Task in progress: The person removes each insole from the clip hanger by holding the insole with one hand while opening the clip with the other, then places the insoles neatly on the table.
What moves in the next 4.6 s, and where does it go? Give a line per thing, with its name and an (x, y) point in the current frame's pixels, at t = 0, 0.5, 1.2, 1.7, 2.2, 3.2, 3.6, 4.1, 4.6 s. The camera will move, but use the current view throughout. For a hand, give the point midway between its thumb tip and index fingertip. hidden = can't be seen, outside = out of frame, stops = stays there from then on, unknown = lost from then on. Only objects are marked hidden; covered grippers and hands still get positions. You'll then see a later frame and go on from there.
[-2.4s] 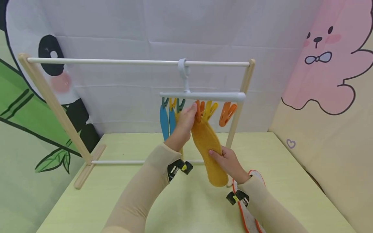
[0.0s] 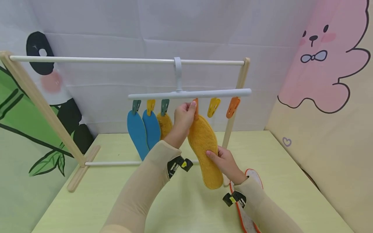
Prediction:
yellow insole: (205, 150) (205, 151) (204, 152) (205, 153) (207, 155) (213, 157) (213, 158) (218, 157) (221, 158)
right hand: (201, 152) (200, 152) (200, 154) (201, 155) (203, 155) (207, 157) (208, 158) (213, 157) (216, 157)

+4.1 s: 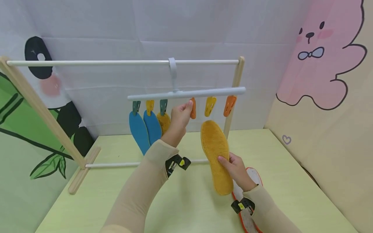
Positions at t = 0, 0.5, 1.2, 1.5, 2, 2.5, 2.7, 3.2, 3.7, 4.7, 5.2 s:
yellow insole: (217, 157) (219, 156) (230, 164) (231, 167) (230, 172) (235, 177) (239, 178) (247, 181) (248, 186) (253, 194) (255, 197)
right hand: (212, 156) (215, 156) (228, 160) (229, 162) (231, 165) (234, 168) (236, 169) (242, 172) (246, 177) (252, 185) (253, 190)

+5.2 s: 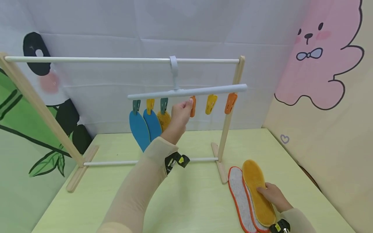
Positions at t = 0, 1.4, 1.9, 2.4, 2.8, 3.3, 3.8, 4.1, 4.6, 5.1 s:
white clip hanger: (185, 93) (194, 90) (192, 89) (192, 89) (194, 89) (195, 89) (198, 88) (197, 88) (200, 88) (201, 88)
yellow insole: (258, 192) hidden (259, 195) (259, 174) stops
yellow insole: (164, 122) (164, 122) (180, 134) (184, 136) (188, 140) (189, 143) (191, 145) (191, 145) (194, 146) (196, 148)
left hand: (189, 102) (172, 102) (170, 104) (171, 106) (174, 107) (175, 108) (177, 109) stops

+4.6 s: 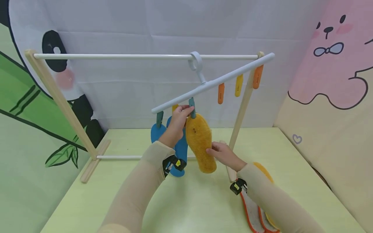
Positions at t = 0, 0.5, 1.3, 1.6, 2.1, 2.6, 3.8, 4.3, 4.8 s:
yellow insole: (200, 142) (203, 145) (203, 144) (204, 145) (201, 145) (201, 146) (205, 151) (207, 153) (210, 153)
right hand: (201, 150) (199, 141) (201, 142) (202, 142) (200, 143) (200, 144) (203, 148) (205, 150) (208, 151)

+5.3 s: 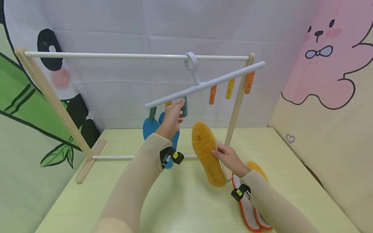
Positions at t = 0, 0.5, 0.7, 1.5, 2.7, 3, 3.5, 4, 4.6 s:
yellow insole: (208, 153) (211, 154) (210, 154) (220, 159) (238, 165) (249, 167) (257, 168) (265, 169) (263, 176)
right hand: (205, 150) (208, 150) (208, 149) (217, 154) (235, 164) (246, 168) (257, 169) (269, 171) (269, 175)

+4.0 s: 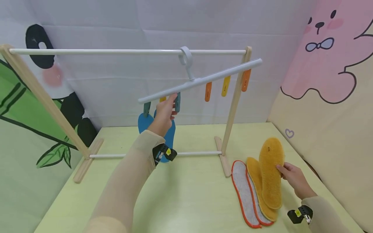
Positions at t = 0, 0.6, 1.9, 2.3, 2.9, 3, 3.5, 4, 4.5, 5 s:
white clip hanger: (196, 82) (196, 82) (198, 81) (200, 81) (204, 81) (205, 81) (208, 81) (210, 81) (214, 81) (214, 81)
yellow insole: (272, 172) (268, 179) (272, 184) (264, 182) stops
blue insole: (169, 134) (169, 134) (169, 134) (169, 125) (181, 132) (181, 132) (183, 136) (187, 139) (191, 144) (189, 145)
left hand: (171, 99) (172, 100) (161, 105) (159, 104) (168, 110) (169, 110) (172, 113) (174, 114) (179, 117) (179, 117)
right hand: (269, 167) (269, 170) (272, 186) unknown

